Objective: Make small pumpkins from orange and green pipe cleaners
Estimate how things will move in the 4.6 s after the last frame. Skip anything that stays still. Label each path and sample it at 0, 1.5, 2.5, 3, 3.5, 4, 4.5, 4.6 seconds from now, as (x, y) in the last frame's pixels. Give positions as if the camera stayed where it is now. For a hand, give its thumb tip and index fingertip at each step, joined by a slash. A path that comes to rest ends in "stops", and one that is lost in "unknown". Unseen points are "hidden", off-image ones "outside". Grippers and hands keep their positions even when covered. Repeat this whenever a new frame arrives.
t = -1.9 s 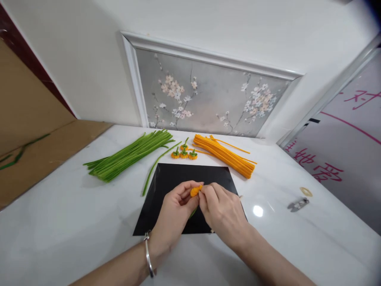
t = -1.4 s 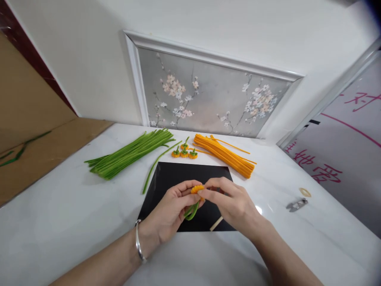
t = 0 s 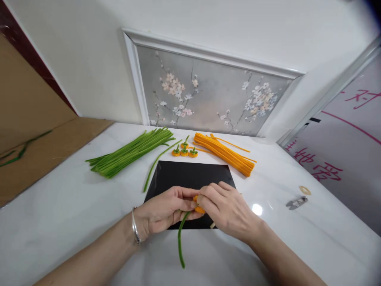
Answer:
orange pipe-cleaner pumpkin with green stem: (198, 206) (199, 193) (205, 196) (204, 195) (203, 192) (201, 191) stops
left hand: (203, 208)/(211, 197) (208, 195)/(206, 187) (205, 194)/(207, 189) (205, 194)/(207, 188) (202, 194)/(205, 195) (202, 192)/(203, 189) stops
right hand: (203, 202)/(203, 206) (208, 192)/(202, 196) (212, 186)/(214, 182) (217, 190)/(208, 187) (216, 187)/(211, 187) (211, 191)/(208, 195) (206, 195)/(204, 199) (204, 193)/(206, 197)

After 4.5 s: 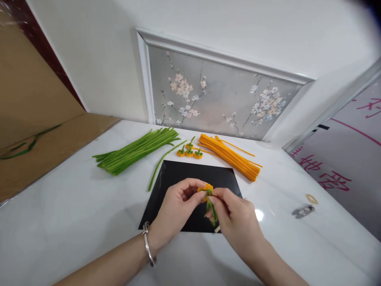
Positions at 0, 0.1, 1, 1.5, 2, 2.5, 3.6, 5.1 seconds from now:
orange pipe-cleaner pumpkin with green stem: (207, 192) (207, 192) (207, 196) (204, 201) (205, 203) (208, 201) (204, 192) (207, 193)
left hand: (208, 193)/(210, 189) (207, 192)/(210, 190) (211, 199)/(217, 198) (207, 205)/(213, 205) (208, 204)/(212, 203) (214, 205)/(215, 200) (211, 194)/(209, 185) (211, 192)/(211, 184)
right hand: (213, 197)/(210, 200) (211, 195)/(213, 199) (220, 200)/(209, 205) (218, 203)/(209, 212) (221, 203)/(207, 207) (221, 199)/(213, 205) (220, 193)/(215, 193) (215, 192)/(212, 196)

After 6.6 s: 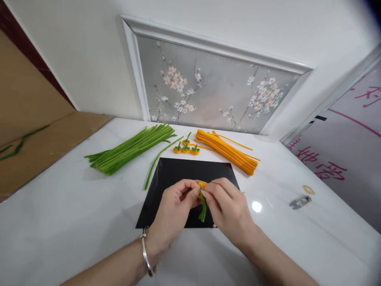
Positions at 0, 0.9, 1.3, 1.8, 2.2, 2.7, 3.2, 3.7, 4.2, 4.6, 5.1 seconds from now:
left hand: (203, 189)/(202, 194) (202, 192)/(205, 189) (204, 188)/(203, 177) (200, 184)/(201, 179) (204, 186)/(205, 180) (203, 187)/(205, 183) (205, 188)/(205, 185) (207, 189)/(207, 189) (208, 193)/(211, 189) (210, 197)/(213, 189) (208, 197)/(213, 189)
right hand: (209, 191)/(204, 196) (211, 188)/(208, 193) (211, 184)/(210, 188) (208, 185)/(214, 188) (214, 190)/(209, 189) (208, 188)/(208, 194) (205, 196)/(207, 194) (207, 198)/(205, 195) (212, 197)/(208, 196) (220, 197)/(208, 200) (217, 197)/(208, 199)

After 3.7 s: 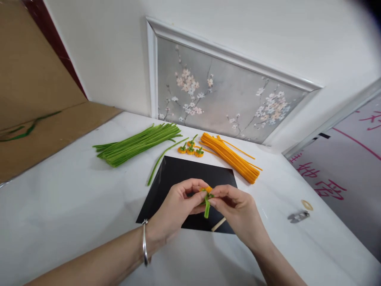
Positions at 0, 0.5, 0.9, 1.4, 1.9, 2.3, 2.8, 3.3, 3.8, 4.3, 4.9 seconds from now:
left hand: (211, 191)/(211, 191) (213, 194)/(215, 191) (214, 199)/(216, 191) (211, 199)/(216, 192) (214, 201)/(215, 192) (214, 198)/(214, 191) (215, 199)/(215, 190) (213, 198)/(216, 191) (210, 193)/(210, 186) (211, 191)/(209, 182) (209, 186)/(206, 186)
right hand: (210, 199)/(209, 196) (215, 199)/(211, 198) (223, 200)/(211, 202) (220, 199)/(211, 201) (219, 197)/(212, 201) (221, 195)/(214, 198) (222, 194)/(217, 198) (217, 196)/(214, 201) (219, 192)/(216, 195) (219, 190)/(215, 194) (217, 196)/(213, 194)

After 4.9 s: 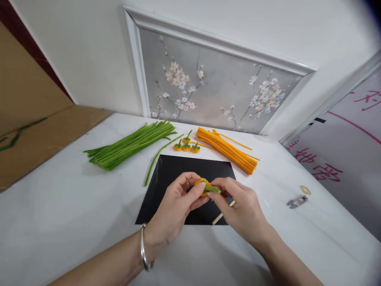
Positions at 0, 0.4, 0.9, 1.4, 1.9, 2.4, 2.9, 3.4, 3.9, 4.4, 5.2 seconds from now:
orange pipe-cleaner pumpkin with green stem: (204, 187) (207, 189) (209, 190) (208, 193) (208, 190) (208, 190) (209, 193) (210, 194) (207, 192) (208, 190) (212, 200)
left hand: (205, 182)/(202, 182) (209, 187)/(212, 182) (210, 190)/(218, 181) (207, 190)/(216, 181) (204, 189)/(216, 180) (203, 189)/(214, 180) (208, 189)/(216, 184) (210, 190)/(220, 184) (215, 199)/(220, 183) (212, 193)/(217, 181) (219, 198)/(228, 196)
right hand: (214, 191)/(210, 189) (222, 188)/(213, 190) (221, 195)/(212, 193) (218, 193)/(211, 193) (213, 193)/(211, 195) (212, 185)/(210, 190) (218, 194)/(208, 200) (219, 193)/(212, 197) (220, 195)/(212, 200) (223, 194)/(210, 193) (227, 198)/(211, 197)

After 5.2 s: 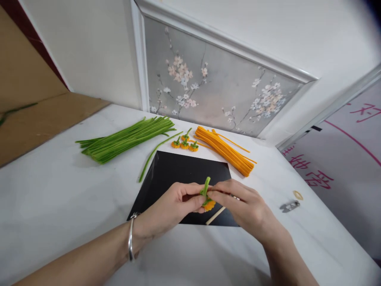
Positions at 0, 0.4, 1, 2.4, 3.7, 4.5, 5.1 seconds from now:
orange pipe-cleaner pumpkin with green stem: (207, 201) (207, 202) (204, 195) (203, 190) (206, 187) (207, 194) (209, 193)
left hand: (215, 199)/(224, 198) (216, 199)/(224, 198) (210, 192)/(214, 189) (206, 191)/(207, 190) (204, 185)/(204, 185) (206, 195)/(211, 193) (209, 197)/(213, 191)
right hand: (223, 199)/(206, 197) (218, 203)/(206, 201) (215, 198)/(205, 194) (214, 189)/(207, 192) (215, 186)/(213, 191) (212, 191)/(211, 193) (216, 186)/(214, 187)

